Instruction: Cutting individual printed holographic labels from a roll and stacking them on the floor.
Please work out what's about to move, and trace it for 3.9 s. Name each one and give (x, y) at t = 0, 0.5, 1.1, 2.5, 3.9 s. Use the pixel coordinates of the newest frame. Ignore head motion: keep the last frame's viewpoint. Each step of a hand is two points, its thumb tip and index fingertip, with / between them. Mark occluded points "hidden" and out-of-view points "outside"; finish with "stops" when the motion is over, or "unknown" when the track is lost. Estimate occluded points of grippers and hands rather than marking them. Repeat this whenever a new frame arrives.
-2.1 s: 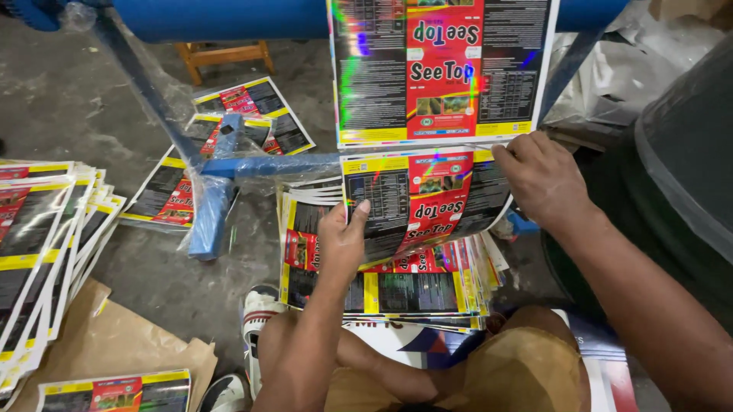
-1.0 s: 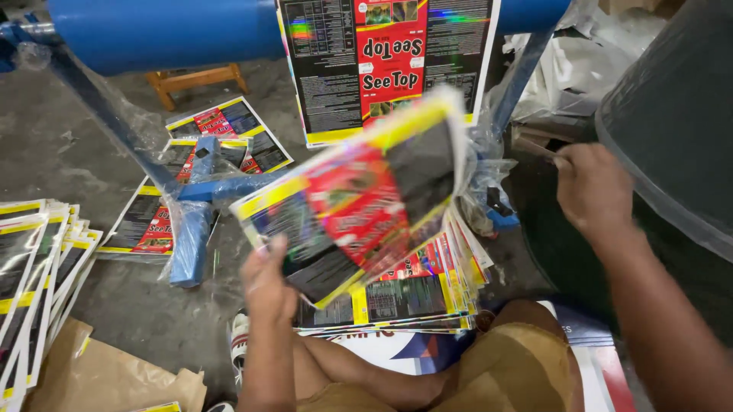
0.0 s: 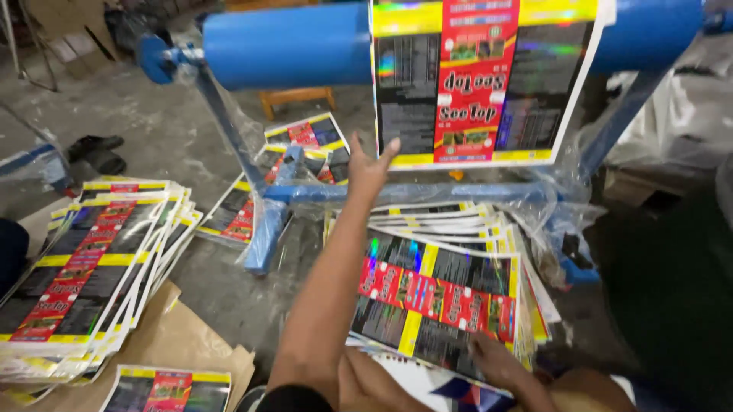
small cutting blade: (467, 340) (517, 343) (542, 331) hidden (574, 160)
holographic SeeTop label sheet: (474, 80) (481, 73) (461, 190) (452, 240) (468, 242)
blue roller with label roll: (447, 40) (456, 25) (450, 34) (415, 42) (415, 42)
left hand: (395, 149)/(353, 136) (388, 175)/(387, 187) (394, 109)/(399, 111) (399, 207)/(400, 211) (401, 211)/(406, 214)
right hand: (472, 348)/(477, 347) (535, 345)/(534, 342) (553, 335)/(553, 326) (429, 178)/(411, 165) (603, 186)/(593, 167)

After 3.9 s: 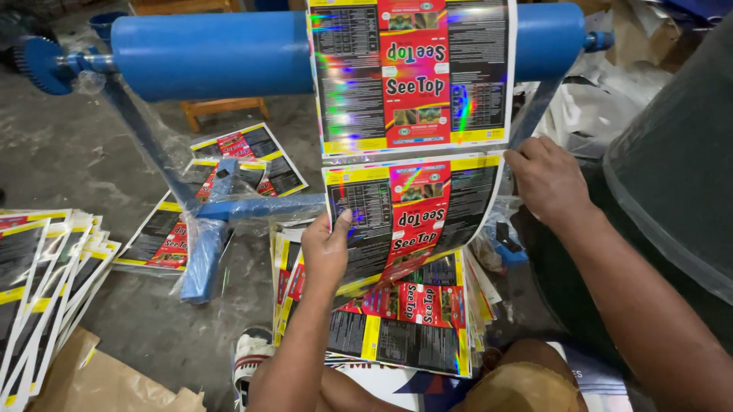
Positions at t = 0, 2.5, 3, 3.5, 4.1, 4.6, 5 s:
small cutting blade: (495, 153) hidden hidden hidden (635, 292) (568, 209) (459, 137)
holographic SeeTop label sheet: (415, 235) (507, 357) stops
holographic SeeTop label sheet: (415, 66) (494, 161) (462, 166) (474, 121) (490, 193) (481, 217) (480, 247)
blue roller with label roll: (349, 50) hidden hidden (393, 57) (465, 48) (467, 37) (436, 38)
left hand: (349, 212)/(353, 215) (415, 160)/(414, 167) (394, 174)/(394, 179) (403, 224)/(403, 227) (425, 223)/(422, 209) (417, 144)/(419, 143) (424, 191)/(427, 188)

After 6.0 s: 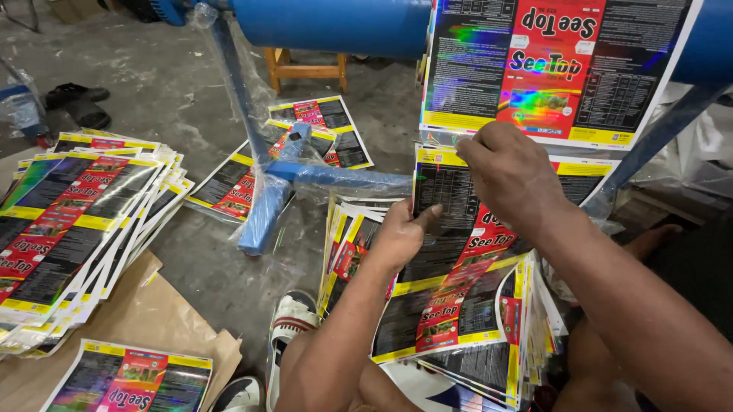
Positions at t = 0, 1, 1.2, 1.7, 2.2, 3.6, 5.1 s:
small cutting blade: (449, 149) (589, 159) (609, 159) (639, 167) (675, 176) (453, 340) hidden
holographic SeeTop label sheet: (467, 269) (486, 266) (488, 263) (491, 261) (489, 263) (472, 322) (472, 322)
holographic SeeTop label sheet: (552, 57) (552, 57) (552, 57) (552, 57) (552, 57) (607, 54) (543, 196)
blue roller with label roll: (475, 25) (475, 25) (475, 25) (475, 25) (475, 25) (475, 25) (548, 20)
left hand: (441, 208)/(445, 211) (441, 210)/(447, 211) (440, 209)/(446, 212) (437, 210)/(442, 207) (420, 213)/(425, 204) (435, 114)/(440, 105) (451, 110)/(452, 111)
right hand: (480, 165)/(465, 153) (621, 185)/(606, 165) (640, 185)/(625, 165) (661, 190)/(653, 172) (699, 204)/(695, 195) (470, 349)/(473, 337) unknown

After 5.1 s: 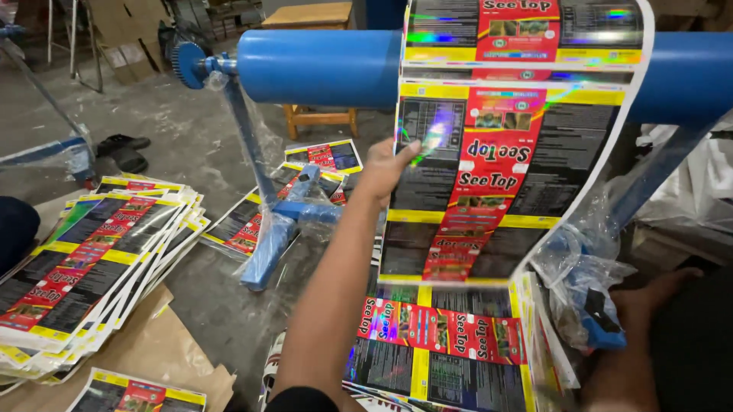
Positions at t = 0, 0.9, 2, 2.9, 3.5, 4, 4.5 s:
small cutting blade: hidden (426, 176) (484, 202) (572, 206) (660, 217) (480, 325) (459, 354)
holographic SeeTop label sheet: (476, 215) (466, 259) (463, 269) (492, 249) (497, 250) (451, 291) (432, 371)
blue roller with label roll: (481, 69) (451, 73) stops
left hand: (419, 146)/(422, 147) (418, 242)/(422, 245) (417, 261)/(422, 263) (414, 259)/(421, 258) (392, 262)/(398, 255) (373, 324)/(380, 321) (400, 215)/(377, 199)

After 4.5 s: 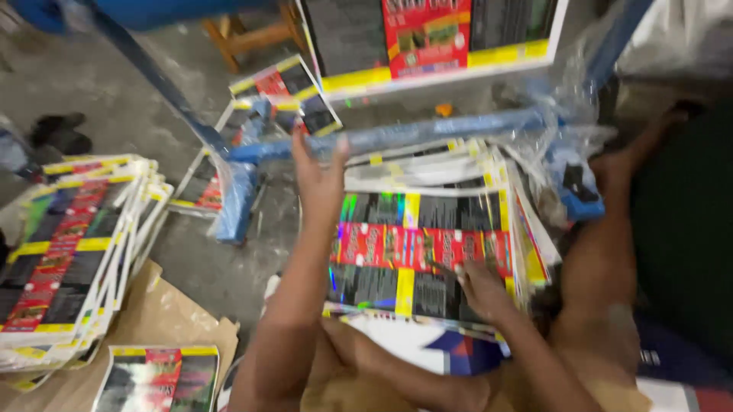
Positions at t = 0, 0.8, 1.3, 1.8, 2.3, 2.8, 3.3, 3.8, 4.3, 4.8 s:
small cutting blade: (444, 269) (531, 225) (624, 250) (585, 223) (342, 105) (323, 103) (381, 103) (431, 98) (473, 97) (532, 85)
holographic SeeTop label sheet: (428, 34) outside (445, 133) (434, 187) (406, 224) (399, 223) (399, 233) (405, 228) (406, 233) (411, 237)
blue roller with label roll: (195, 7) outside outside outside outside stops
left hand: (345, 148)/(315, 133) (346, 153)/(353, 153) (350, 100)/(358, 84) (352, 107)/(359, 108) (349, 161)/(361, 153) (354, 169)/(360, 163) (348, 175)/(359, 169) (350, 178)/(358, 176) (349, 182)/(358, 176) (348, 184)/(360, 177)
right hand: (462, 279)/(465, 272) (540, 243)/(541, 241) (618, 276)/(616, 282) (611, 253)/(615, 254) (380, 109)/(378, 103) (353, 112)/(348, 106) (427, 121)/(404, 107) (480, 128)/(453, 101) (520, 120)/(497, 98) (566, 121)/(552, 93)

